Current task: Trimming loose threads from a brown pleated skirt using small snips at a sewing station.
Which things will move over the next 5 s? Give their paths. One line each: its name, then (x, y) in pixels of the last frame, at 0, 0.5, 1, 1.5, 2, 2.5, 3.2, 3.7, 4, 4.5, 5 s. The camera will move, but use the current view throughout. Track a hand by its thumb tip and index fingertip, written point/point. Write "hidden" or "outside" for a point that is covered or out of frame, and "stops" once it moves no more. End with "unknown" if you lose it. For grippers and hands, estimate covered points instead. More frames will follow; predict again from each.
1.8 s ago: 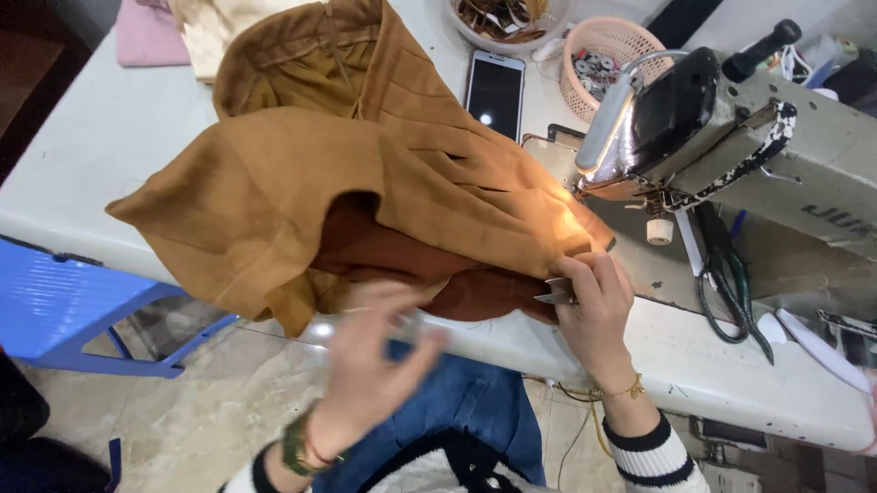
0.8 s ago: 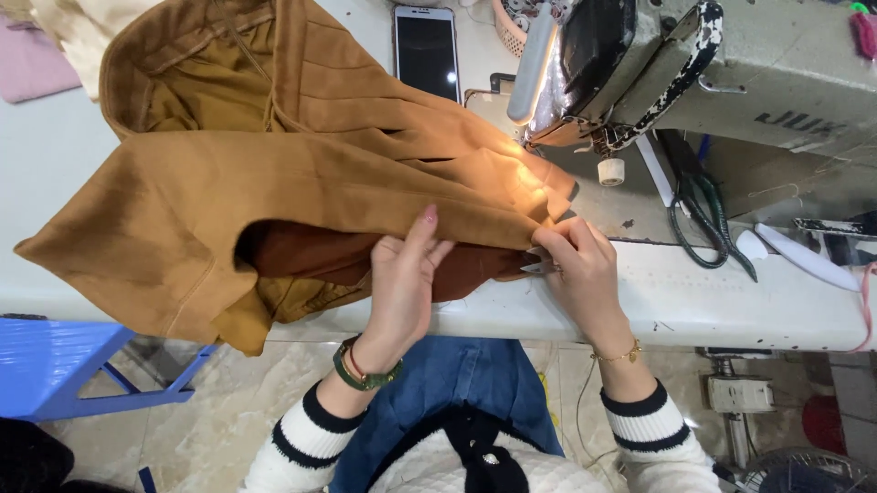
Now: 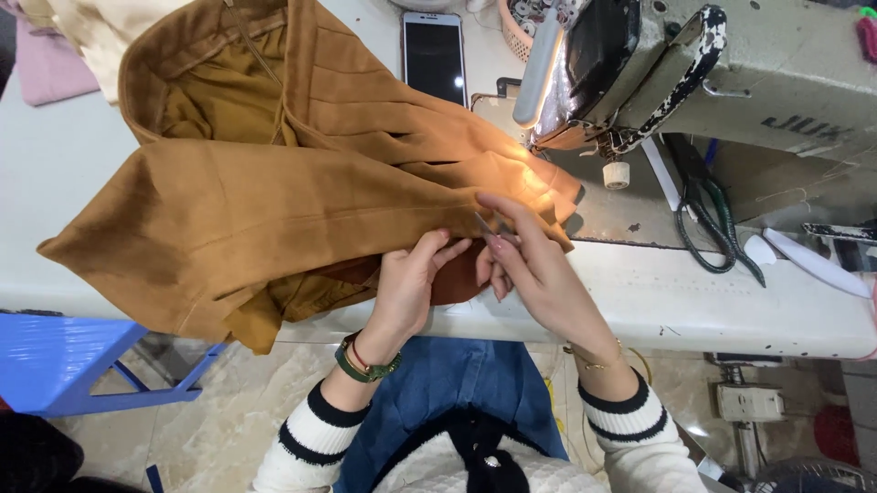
small metal thread snips: (493, 233) (483, 227) (482, 230) (480, 233) (498, 236) (498, 235) (479, 229) (516, 234) (497, 229) (526, 248) (457, 298)
left hand: (449, 234)/(448, 214) (444, 236)/(447, 224) (446, 234)/(449, 230) (461, 222)/(456, 206) (449, 223)/(448, 207) (442, 228)/(442, 212) (445, 232)/(442, 213) (448, 231)/(447, 214) (459, 232)/(459, 215) (463, 232)/(443, 204) (418, 259)/(434, 233)
right hand: (497, 242)/(480, 197) (480, 236)/(467, 199) (478, 236)/(468, 201) (476, 242)/(466, 207) (495, 245)/(493, 201) (494, 245)/(493, 198) (473, 238)/(467, 196) (499, 236)/(491, 199) (458, 224)/(468, 206) (500, 218)/(498, 226) (435, 300)/(441, 317)

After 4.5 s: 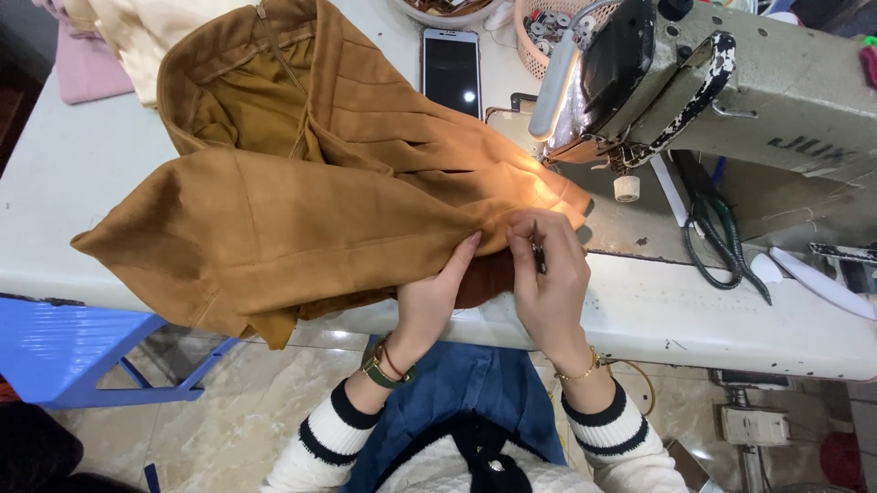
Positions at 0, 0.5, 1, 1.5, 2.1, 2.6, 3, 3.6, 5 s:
small metal thread snips: (537, 255) (468, 302) (517, 267) (530, 265) (520, 257) (511, 250) (488, 246) (494, 258) (504, 245)
left hand: (476, 238)/(457, 210) (428, 265)/(445, 240) (473, 287)/(445, 252) (446, 241)/(454, 227) (445, 260)/(458, 269) (423, 222)/(438, 226) (428, 224)/(441, 226) (442, 230)/(446, 229) (439, 207)/(442, 215)
right hand: (513, 225)/(511, 233) (447, 302)/(451, 320) (494, 256)/(497, 222) (505, 250)/(493, 222) (492, 190)/(491, 188) (501, 250)/(501, 242) (485, 253)/(494, 264) (483, 257)/(479, 257) (471, 231)/(473, 228)

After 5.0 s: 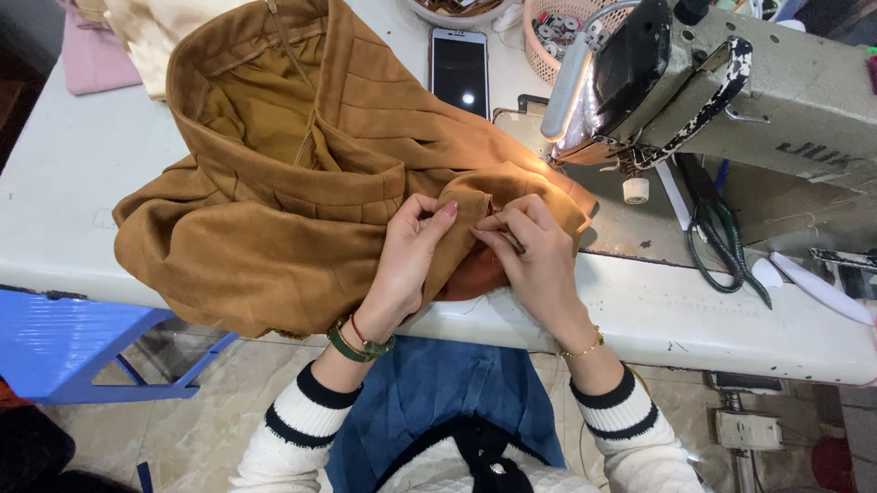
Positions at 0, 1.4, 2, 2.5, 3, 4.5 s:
small metal thread snips: (513, 242) (540, 276) (548, 194) (575, 213) (544, 285) (509, 276)
left hand: (446, 204)/(449, 211) (462, 194)/(463, 196) (431, 276)/(432, 260) (476, 385)/(475, 364) (453, 242)/(426, 258) (473, 253)/(434, 256)
right hand: (480, 227)/(481, 225) (508, 263)/(494, 246) (506, 178)/(517, 187) (539, 187)/(539, 194) (520, 260)/(518, 259) (506, 272)/(489, 234)

